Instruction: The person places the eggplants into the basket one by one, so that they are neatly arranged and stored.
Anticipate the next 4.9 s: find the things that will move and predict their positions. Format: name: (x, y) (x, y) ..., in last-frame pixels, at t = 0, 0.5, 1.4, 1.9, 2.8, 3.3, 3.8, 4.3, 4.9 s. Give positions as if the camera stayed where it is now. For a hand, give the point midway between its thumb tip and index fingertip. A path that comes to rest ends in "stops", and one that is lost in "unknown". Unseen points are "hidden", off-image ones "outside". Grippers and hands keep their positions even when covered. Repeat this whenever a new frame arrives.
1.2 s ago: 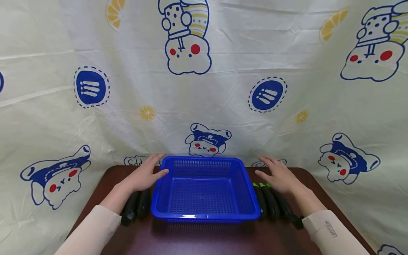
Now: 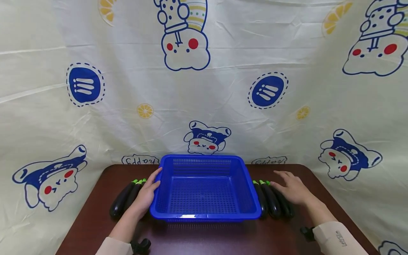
dark purple eggplant with green stem: (282, 200) (282, 200) (280, 198) (281, 196) (270, 184) (261, 177) (250, 176) (241, 179) (231, 185)
right hand: (277, 176) (285, 183) (280, 189) (282, 187) (268, 175) (261, 168) (250, 167) (240, 171) (231, 178)

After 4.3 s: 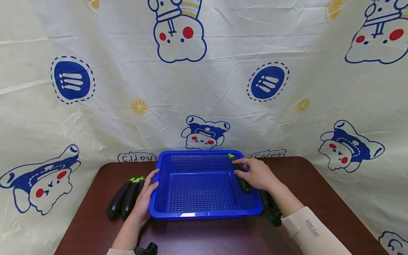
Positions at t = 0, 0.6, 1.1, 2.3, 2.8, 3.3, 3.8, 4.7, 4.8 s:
dark purple eggplant with green stem: (241, 176) (231, 182) (229, 185) (230, 191) stops
right hand: (240, 167) (231, 174) (228, 177) (230, 183) (232, 181) (233, 181) (233, 180) (235, 169) (237, 168)

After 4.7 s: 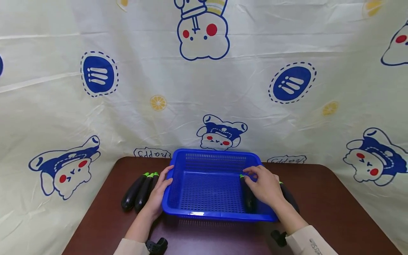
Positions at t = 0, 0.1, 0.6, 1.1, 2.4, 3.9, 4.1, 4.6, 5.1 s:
right hand: (251, 172) (253, 171) (265, 168) (275, 169) (290, 187) (289, 191) (290, 190) (291, 186) (288, 182)

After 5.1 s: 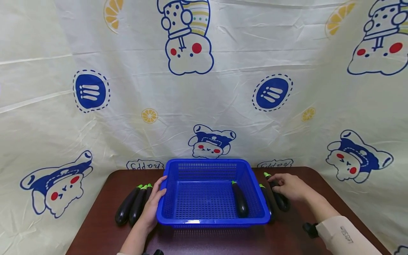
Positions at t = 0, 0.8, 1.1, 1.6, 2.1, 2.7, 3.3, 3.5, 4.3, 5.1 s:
dark purple eggplant with green stem: (277, 193) (271, 185) (269, 184) (264, 181) (256, 180) (245, 183) (234, 189) (233, 190) (229, 193) (228, 196)
right hand: (276, 184) (268, 177) (266, 175) (260, 173) (254, 171) (243, 176) (234, 182) (233, 184) (231, 187) (229, 190)

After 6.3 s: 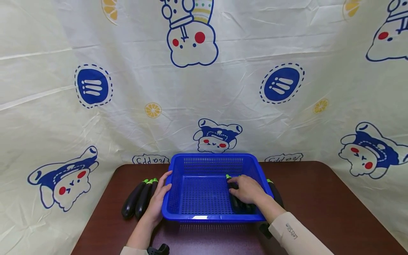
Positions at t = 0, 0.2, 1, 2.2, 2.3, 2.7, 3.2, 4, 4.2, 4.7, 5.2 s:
right hand: (236, 185) (236, 185) (237, 179) (256, 170) (257, 170) (263, 170) (265, 172) (268, 174) (271, 174) (277, 178) (280, 184)

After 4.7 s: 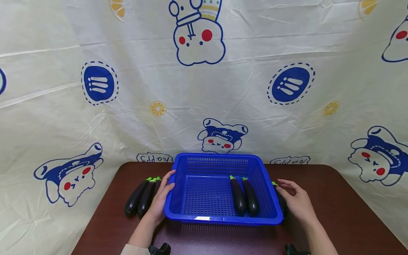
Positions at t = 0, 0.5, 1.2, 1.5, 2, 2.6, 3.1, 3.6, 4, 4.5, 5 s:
dark purple eggplant with green stem: (282, 202) (282, 202) (280, 201) (279, 202) (278, 202) (276, 201) (272, 200) (266, 201) (256, 202) (244, 200) (241, 198)
right hand: (283, 181) (285, 187) (282, 189) (282, 189) (284, 187) (286, 183) (285, 178) (282, 173) (277, 171) (269, 170) (261, 172)

